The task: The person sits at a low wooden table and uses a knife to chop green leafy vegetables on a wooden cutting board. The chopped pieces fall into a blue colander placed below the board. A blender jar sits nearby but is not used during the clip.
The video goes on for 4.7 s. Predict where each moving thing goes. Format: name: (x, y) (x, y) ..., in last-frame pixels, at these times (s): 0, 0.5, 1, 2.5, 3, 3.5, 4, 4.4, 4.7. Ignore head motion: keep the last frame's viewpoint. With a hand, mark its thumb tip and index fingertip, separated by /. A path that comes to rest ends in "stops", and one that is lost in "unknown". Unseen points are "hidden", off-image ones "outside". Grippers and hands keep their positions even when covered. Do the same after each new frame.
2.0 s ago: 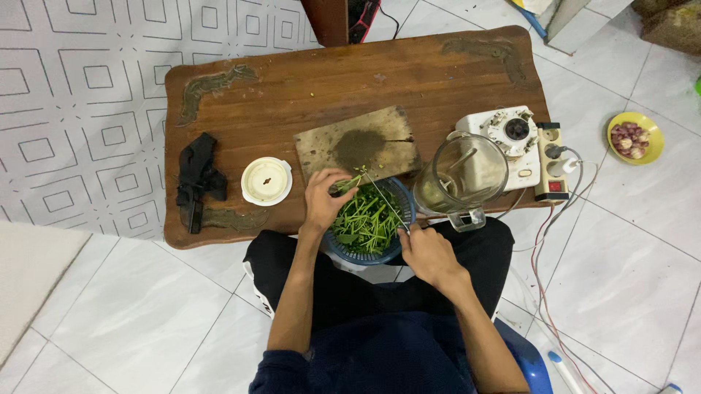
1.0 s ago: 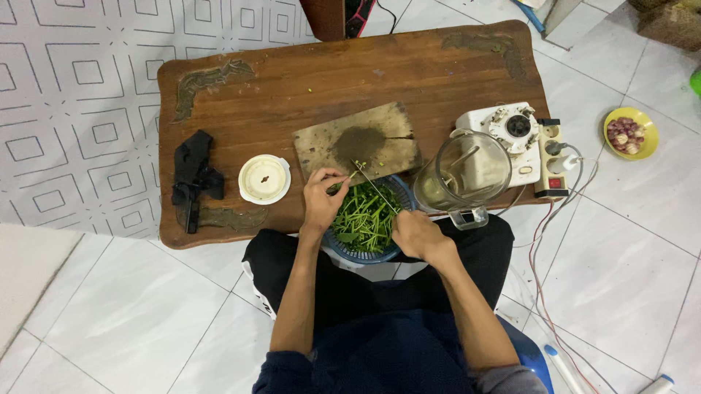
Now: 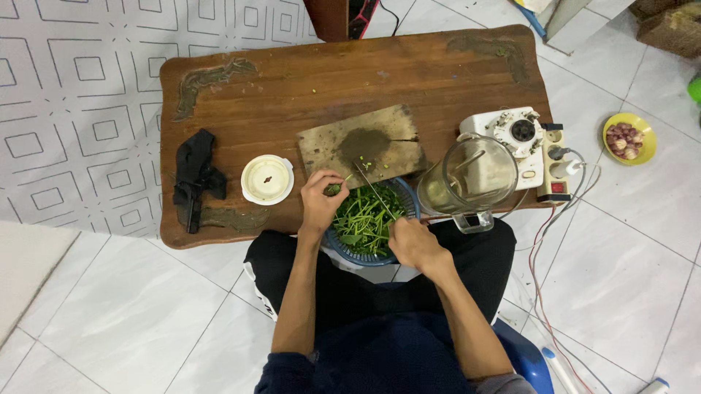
kitchen knife: (381, 200) (386, 204) (397, 216) (389, 202) (388, 206) (381, 202) (392, 211) (383, 207) (379, 197)
right hand: (394, 234)/(397, 239) (402, 237)/(407, 245) (411, 242)/(421, 253) (392, 226)/(399, 234) (395, 227)/(407, 234) (389, 225)/(401, 232) (403, 236)/(417, 244) (392, 227)/(405, 235) (393, 234)/(401, 232)

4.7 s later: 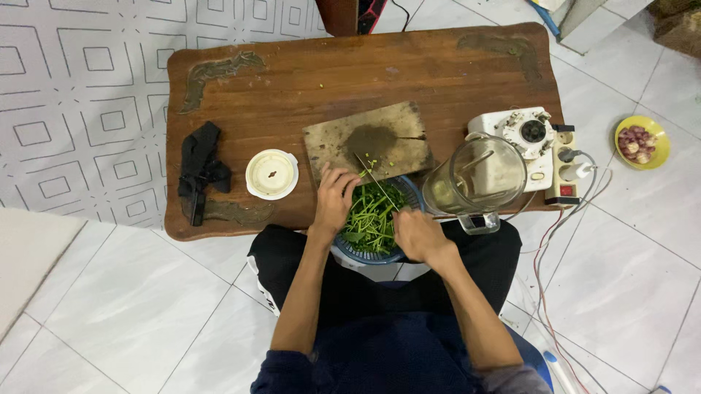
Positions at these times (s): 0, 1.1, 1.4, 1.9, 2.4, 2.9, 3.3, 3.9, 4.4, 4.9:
kitchen knife: (384, 193) (388, 201) (389, 201) (380, 189) (395, 201) (385, 202) (382, 196) (385, 204) (379, 191) (394, 205)
right hand: (398, 230)/(406, 228) (397, 225)/(407, 232) (396, 221)/(407, 230) (388, 216)/(400, 222) (404, 225)/(415, 233) (395, 225)/(407, 236) (394, 223)/(402, 230) (394, 226)/(406, 236) (389, 219)/(396, 223) (406, 231)/(418, 240)

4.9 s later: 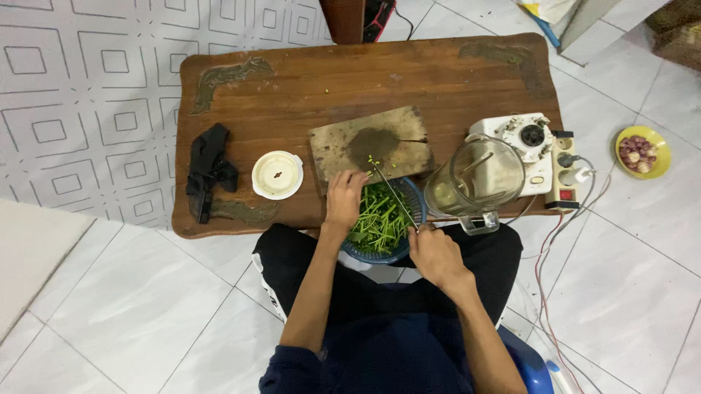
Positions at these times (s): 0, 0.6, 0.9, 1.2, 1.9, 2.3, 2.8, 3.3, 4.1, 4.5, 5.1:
kitchen knife: (400, 205) (396, 203) (391, 197) (390, 196) (397, 201) (388, 191) (405, 209) (397, 208) (389, 201) (395, 186) (390, 195)
small bunch of green leafy stems: (365, 176) (364, 175) (366, 177) (366, 177) (364, 177) (363, 178) (362, 180) (357, 185) stops
right hand: (411, 230)/(423, 240) (404, 226)/(415, 237) (405, 232)/(409, 235) (400, 220)/(409, 227) (407, 223)/(417, 233) (400, 219)/(404, 218) (418, 235)/(431, 243) (408, 234)/(418, 241) (401, 235)/(405, 236) (402, 209)/(412, 219) (399, 216)/(409, 227)

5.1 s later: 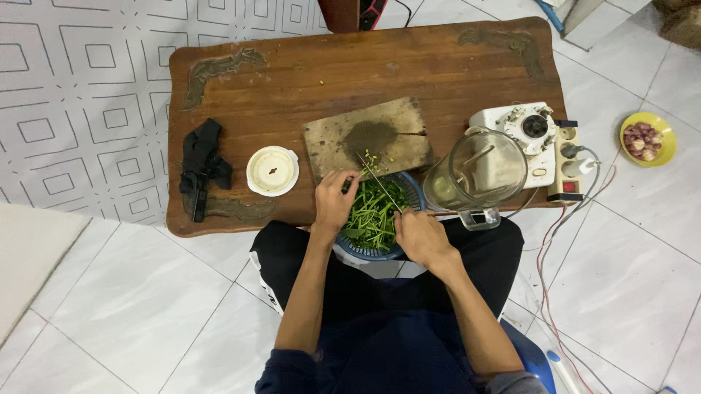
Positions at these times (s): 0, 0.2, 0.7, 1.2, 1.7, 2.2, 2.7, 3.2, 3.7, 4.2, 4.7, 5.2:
right hand: (396, 215)/(406, 226) (396, 221)/(407, 230) (398, 218)/(407, 224) (395, 221)/(401, 224) (399, 232)/(406, 236) (413, 234)/(421, 240) (410, 239)/(413, 243) (405, 226)/(409, 232) (399, 222)/(409, 230) (399, 228)/(404, 233) (405, 232)/(413, 232) (408, 227)/(420, 239)

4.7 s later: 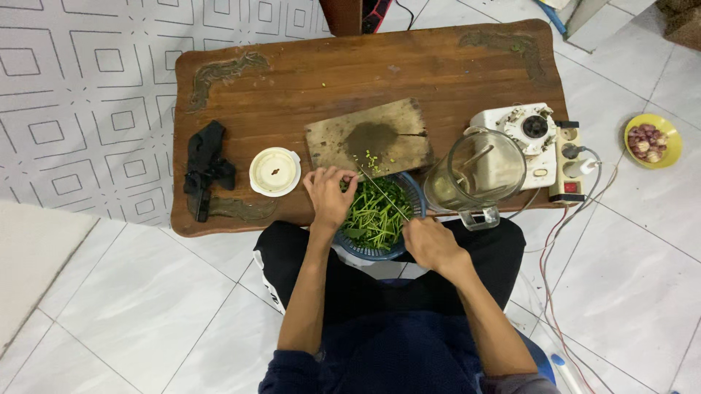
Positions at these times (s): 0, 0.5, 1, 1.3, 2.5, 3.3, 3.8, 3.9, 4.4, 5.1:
kitchen knife: (391, 202) (395, 202) (394, 203) (392, 202) (388, 199) (378, 184) (397, 204) (396, 207) stops
right hand: (405, 231)/(413, 232) (408, 226)/(419, 238) (405, 226)/(416, 236) (402, 224)/(412, 236) (400, 226)/(410, 232) (395, 216)/(398, 222) (405, 226)/(414, 234) (404, 230)/(413, 237) (405, 233)/(413, 242) (409, 234)/(414, 243)

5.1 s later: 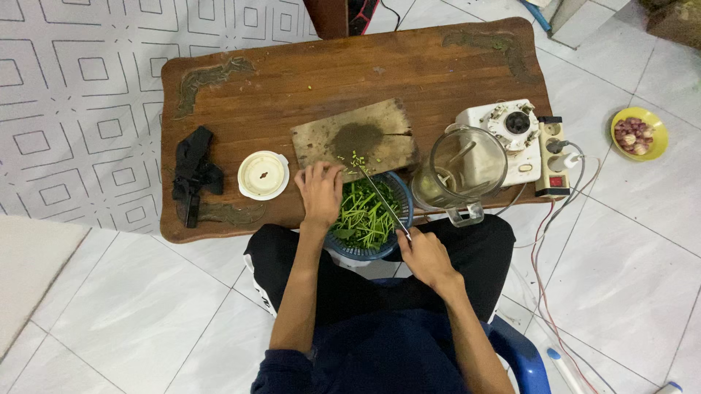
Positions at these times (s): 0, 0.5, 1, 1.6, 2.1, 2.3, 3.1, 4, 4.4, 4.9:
kitchen knife: (390, 210) (393, 209) (393, 208) (395, 209) (393, 209) (389, 206) (377, 198) (382, 200) (377, 191) (388, 228)
left hand: (339, 176)/(341, 167) (346, 178)/(343, 168) (346, 178)/(342, 172) (351, 177)/(342, 169) (349, 176)/(347, 169) (344, 179)/(342, 169) (343, 181)/(338, 178) (341, 181)/(335, 178) (347, 189)/(335, 165) (342, 186)/(343, 149)
right hand: (400, 233)/(406, 242) (402, 232)/(410, 242) (402, 234)/(411, 244) (403, 232)/(411, 243) (401, 232)/(408, 240) (398, 230)/(405, 237) (394, 226)/(400, 233) (394, 223)/(408, 235) (391, 219)/(401, 229) (388, 260)/(408, 257)

